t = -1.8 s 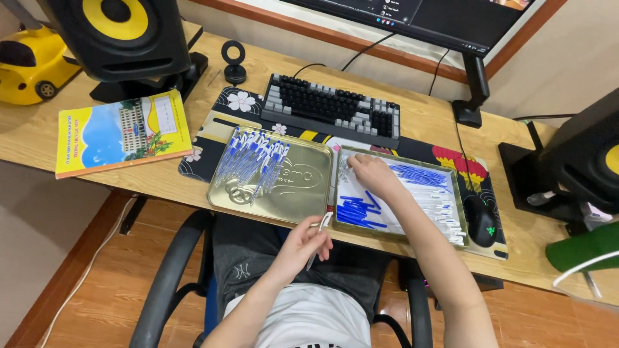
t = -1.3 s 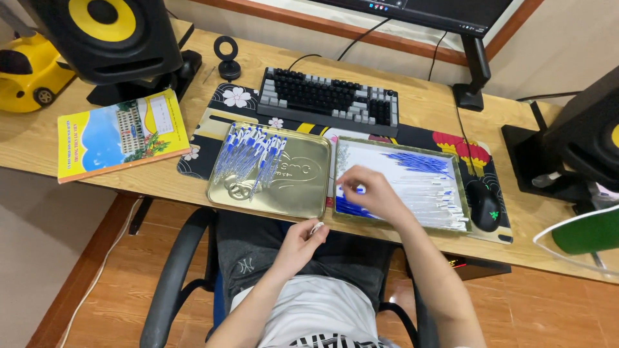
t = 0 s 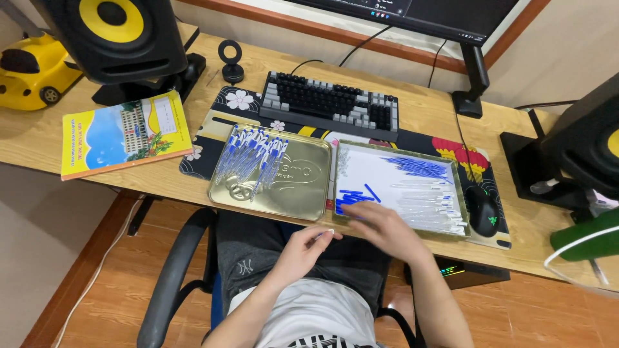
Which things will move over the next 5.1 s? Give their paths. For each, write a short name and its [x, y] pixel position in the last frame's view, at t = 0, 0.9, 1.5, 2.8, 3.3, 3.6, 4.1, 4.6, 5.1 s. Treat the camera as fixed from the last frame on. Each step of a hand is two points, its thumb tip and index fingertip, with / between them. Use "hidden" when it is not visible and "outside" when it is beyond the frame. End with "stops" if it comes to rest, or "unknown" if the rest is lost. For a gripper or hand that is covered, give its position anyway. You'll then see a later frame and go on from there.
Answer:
clear pen barrel with white grip: [320, 236] [322, 233] [316, 235] [324, 224] [344, 209] [350, 209] [354, 212] [354, 210] [314, 176]
left hand: [332, 232]/[340, 235] [330, 233]/[336, 233] [330, 232]/[337, 227] [338, 227]/[342, 219] [358, 205]/[362, 197] [364, 210]/[367, 200] [359, 212]/[368, 200] [363, 211]/[370, 195] [356, 208]/[359, 186]
right hand: [350, 223]/[341, 210] [415, 169]/[415, 168] [386, 194]/[383, 185] [371, 194]/[366, 184] [381, 198]/[387, 193] [383, 202]/[389, 197] [378, 208]/[384, 179] [413, 197]/[408, 172] [411, 202]/[413, 171]

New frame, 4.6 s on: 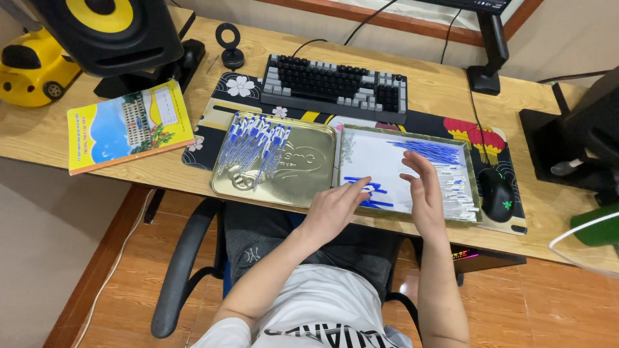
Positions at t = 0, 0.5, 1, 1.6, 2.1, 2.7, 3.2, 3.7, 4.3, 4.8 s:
clear pen barrel with white grip: [356, 194] [316, 160] [288, 136] [314, 173] [343, 213] [321, 185] [322, 174] [335, 174] [329, 179] hidden
left hand: [365, 195]/[373, 179] [358, 192]/[362, 169] [301, 148]/[293, 143] [324, 158]/[322, 157] [355, 169]/[366, 183] [327, 184]/[333, 188] [333, 177]/[334, 170] [346, 178]/[345, 168] [341, 183]/[341, 172] [322, 335]/[373, 330]
right hand: [418, 180]/[412, 153] [415, 185]/[418, 152] [425, 185]/[423, 181] [420, 185]/[422, 183] [347, 211]/[339, 205] [357, 155]/[353, 148] [364, 149]/[356, 139] [363, 167]/[356, 164] [403, 150]/[403, 151] [425, 155]/[426, 151]

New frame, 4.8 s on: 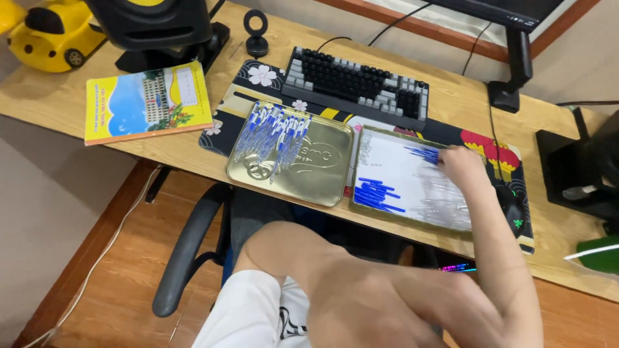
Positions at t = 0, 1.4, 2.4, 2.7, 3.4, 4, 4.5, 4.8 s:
clear pen barrel with white grip: hidden [401, 175] [365, 182] [367, 185] [381, 191] [383, 194] [390, 201] [396, 208]
blue pen top: hidden hidden hidden [390, 184] [410, 191] [405, 194] [406, 205] [410, 208]
left hand: [374, 334]/[420, 334] [406, 183]/[406, 174] [375, 187]/[374, 179] [374, 187]/[374, 179] [386, 196]/[389, 187] [387, 198]/[389, 189] [389, 205]/[393, 197] [389, 211]/[398, 204]
right hand: [441, 166]/[442, 162] [444, 183]/[442, 180] [389, 187]/[388, 184] [393, 190]/[389, 184] [409, 193]/[407, 189] [401, 196]/[400, 188] [397, 206]/[394, 200] [404, 200]/[422, 164]

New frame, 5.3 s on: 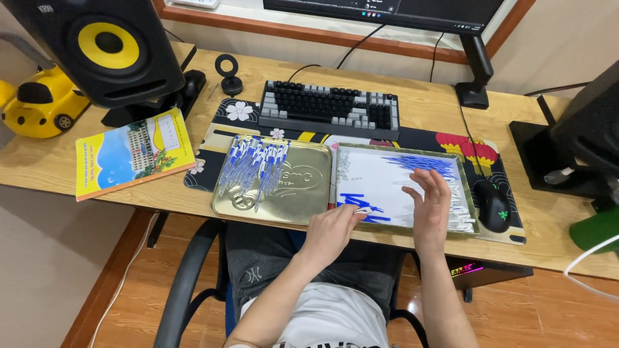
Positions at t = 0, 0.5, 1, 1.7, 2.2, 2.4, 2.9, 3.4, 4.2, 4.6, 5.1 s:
clear pen barrel with white grip: [356, 213] [364, 220] [367, 220] [292, 159] [282, 172] [282, 172] [282, 172] [282, 172] hidden hidden hidden
clear pen barrel with white grip: hidden hidden hidden hidden hidden [359, 184] [322, 189] [336, 204] [334, 206] [328, 203] [331, 201]
left hand: [363, 217]/[358, 214] [368, 226]/[367, 215] [374, 225]/[371, 214] [301, 161]/[291, 167] [319, 161]/[312, 167] [354, 174]/[361, 202] [320, 189]/[326, 188] [350, 207]/[349, 196] [345, 208]/[344, 199] [342, 205]/[339, 195] [341, 203]/[342, 190]
right hand: [437, 215]/[433, 171] [420, 225]/[417, 174] [382, 228]/[380, 181] [419, 176]/[418, 171] [394, 181]/[395, 178] [337, 204]/[340, 195] [362, 191]/[351, 181] [356, 200]/[351, 194] [354, 202]/[349, 197] [408, 167]/[410, 166] [424, 170]/[421, 162]

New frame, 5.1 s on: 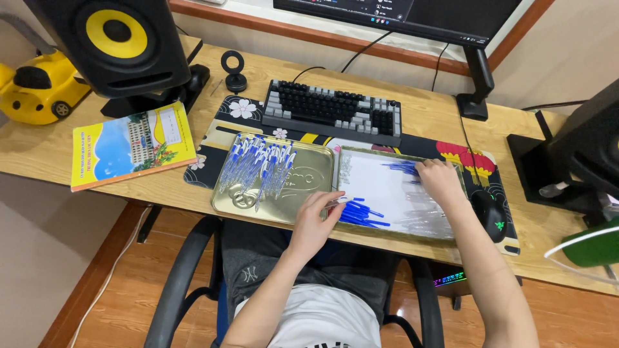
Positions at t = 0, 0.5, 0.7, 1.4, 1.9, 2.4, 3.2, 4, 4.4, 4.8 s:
clear pen barrel with white grip: [334, 204] [332, 203] [330, 204] [356, 201] [349, 198] [331, 200] [346, 205] [343, 204] [348, 205] [355, 213]
thin blue ink refill: hidden [414, 162] [395, 182] [421, 191] [373, 195] hidden hidden hidden hidden hidden
blue pen top: hidden hidden hidden hidden hidden [356, 201] [382, 199] [371, 202] [373, 205] [377, 215]
left hand: [343, 206]/[345, 193] [342, 205]/[344, 193] [346, 207]/[342, 197] [377, 206]/[375, 194] [361, 201]/[359, 190] [346, 204]/[342, 193] [362, 209]/[359, 197] [356, 205]/[352, 196] [357, 208]/[357, 198] [354, 219]/[363, 207]
right hand: [423, 177]/[420, 170] [416, 171]/[413, 160] [396, 185]/[390, 172] [416, 193]/[414, 187] [377, 196]/[373, 183] [355, 206]/[355, 199] [395, 198]/[397, 191] [375, 205]/[379, 199] [375, 209]/[378, 201] [380, 215]/[392, 179]

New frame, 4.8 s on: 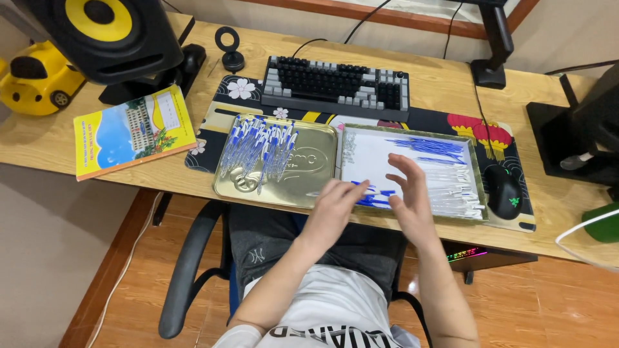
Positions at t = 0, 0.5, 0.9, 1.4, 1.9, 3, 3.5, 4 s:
clear pen barrel with white grip: [360, 191] [368, 204] [328, 191] [307, 154] hidden [290, 159] stops
clear pen barrel with white grip: hidden hidden hidden hidden hidden [310, 174] [329, 174] [338, 183]
left hand: [359, 198]/[369, 185] [371, 210]/[374, 204] [363, 206]/[349, 180] [324, 156]/[315, 158] [304, 149]/[295, 142] [311, 163]/[313, 156] [334, 176]/[336, 172] [349, 186]/[348, 173]
right hand: [386, 193]/[399, 155] [373, 212]/[380, 166] [425, 182]/[424, 155] [432, 170]/[435, 154] [426, 163]/[422, 159] [365, 154]/[360, 151] [363, 157]/[360, 151] [359, 177]/[363, 171]

